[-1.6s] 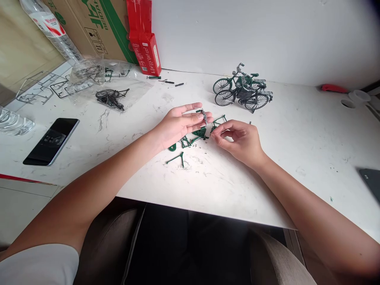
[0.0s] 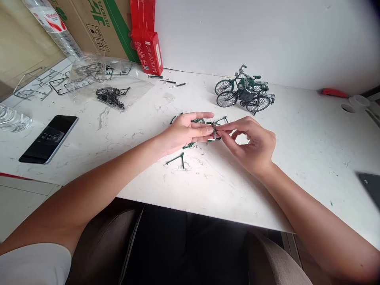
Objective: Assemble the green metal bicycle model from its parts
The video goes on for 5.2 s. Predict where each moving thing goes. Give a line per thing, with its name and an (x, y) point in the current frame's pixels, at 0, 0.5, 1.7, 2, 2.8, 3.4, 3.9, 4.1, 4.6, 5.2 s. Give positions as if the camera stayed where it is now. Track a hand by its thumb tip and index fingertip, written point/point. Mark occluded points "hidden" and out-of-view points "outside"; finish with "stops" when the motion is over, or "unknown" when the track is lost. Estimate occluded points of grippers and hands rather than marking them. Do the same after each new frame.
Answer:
left hand: (213, 130)/(214, 116) (215, 130)/(214, 117) (216, 132)/(214, 117) (217, 133)/(215, 118) (215, 135)/(214, 120) (213, 136)/(214, 121) (213, 136)/(215, 122) (215, 136)/(214, 122) (216, 137)/(215, 122) (216, 139)/(216, 123)
right hand: (221, 133)/(220, 130) (218, 135)/(237, 129) (217, 138)/(234, 125) (215, 140)/(230, 124) (215, 140)/(220, 126) (212, 137)/(227, 119) (214, 136)/(224, 122) (215, 136)/(224, 122) (215, 136)/(221, 121) (215, 136)/(219, 124)

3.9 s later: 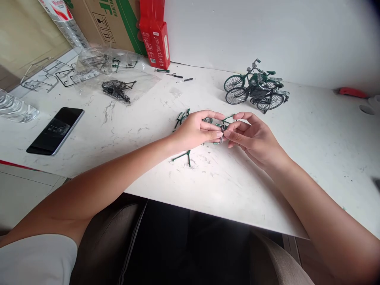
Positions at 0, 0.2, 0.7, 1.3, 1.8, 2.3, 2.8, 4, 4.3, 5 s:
right hand: (225, 133)/(235, 119) (226, 133)/(234, 119) (226, 134)/(232, 118) (225, 134)/(230, 121) (224, 135)/(229, 122) (225, 135)/(229, 122) (227, 135)/(229, 122) (228, 135)/(230, 122) (229, 134)/(230, 122) (262, 112)/(255, 118)

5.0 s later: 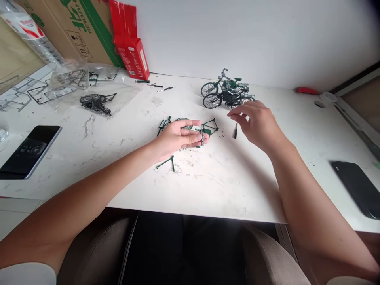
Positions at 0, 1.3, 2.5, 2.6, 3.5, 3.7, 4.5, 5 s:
small black-handled screwdriver: (235, 131) (224, 117) (216, 130) (215, 130) (214, 131) stops
right hand: (232, 115)/(228, 120) (224, 120)/(214, 114) (218, 130)/(216, 123) (219, 130)/(216, 123) (217, 132)/(212, 123) (213, 133)/(212, 121) (212, 132)/(214, 129) (214, 131)/(216, 124)

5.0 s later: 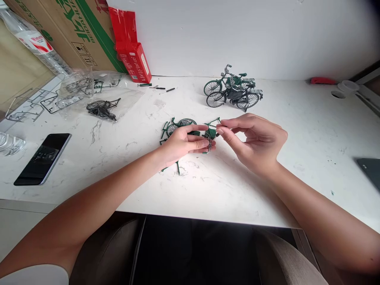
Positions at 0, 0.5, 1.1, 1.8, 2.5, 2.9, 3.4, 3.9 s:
silver model handlebar: (210, 143) (210, 143) (210, 143) (210, 143) (209, 142) (209, 142) (205, 135) (198, 126)
small black-handled screwdriver: (218, 133) (219, 133) (219, 133) (219, 133) (217, 133) (218, 134) (218, 129) (214, 125)
left hand: (210, 141)/(209, 129) (211, 141)/(209, 128) (211, 141)/(210, 128) (211, 141)/(209, 128) (210, 141)/(209, 128) (210, 140)/(208, 127) (208, 133)/(204, 120) (202, 125)/(195, 110)
right hand: (219, 131)/(221, 124) (219, 132)/(215, 124) (217, 134)/(222, 131) (218, 133)/(226, 129) (218, 132)/(220, 126) (219, 132)/(228, 129) (226, 127)/(224, 116) (228, 125)/(219, 126)

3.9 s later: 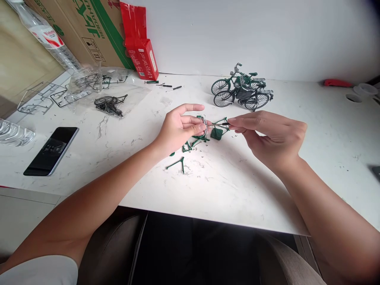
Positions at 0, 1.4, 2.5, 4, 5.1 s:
left hand: (210, 124)/(203, 108) (208, 131)/(204, 114) (210, 129)/(206, 113) stops
right hand: (238, 125)/(229, 126) (224, 127)/(226, 138) (222, 129)/(224, 142) (220, 131)/(222, 136) (234, 122)/(230, 139)

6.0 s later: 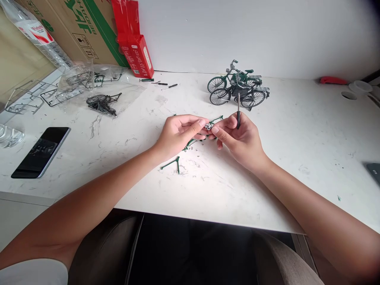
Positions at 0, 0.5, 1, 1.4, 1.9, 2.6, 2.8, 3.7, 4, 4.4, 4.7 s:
left hand: (211, 120)/(209, 123) (210, 125)/(207, 121) (209, 124)/(207, 121) (209, 125)/(206, 121) (213, 131)/(205, 122) (213, 134)/(209, 126) (212, 131)/(207, 123) (203, 125)/(202, 118) stops
right hand: (212, 129)/(234, 128) (216, 125)/(234, 128) (215, 127)/(236, 130) (219, 122)/(234, 130) (211, 130)/(232, 131) (214, 126)/(233, 131) stops

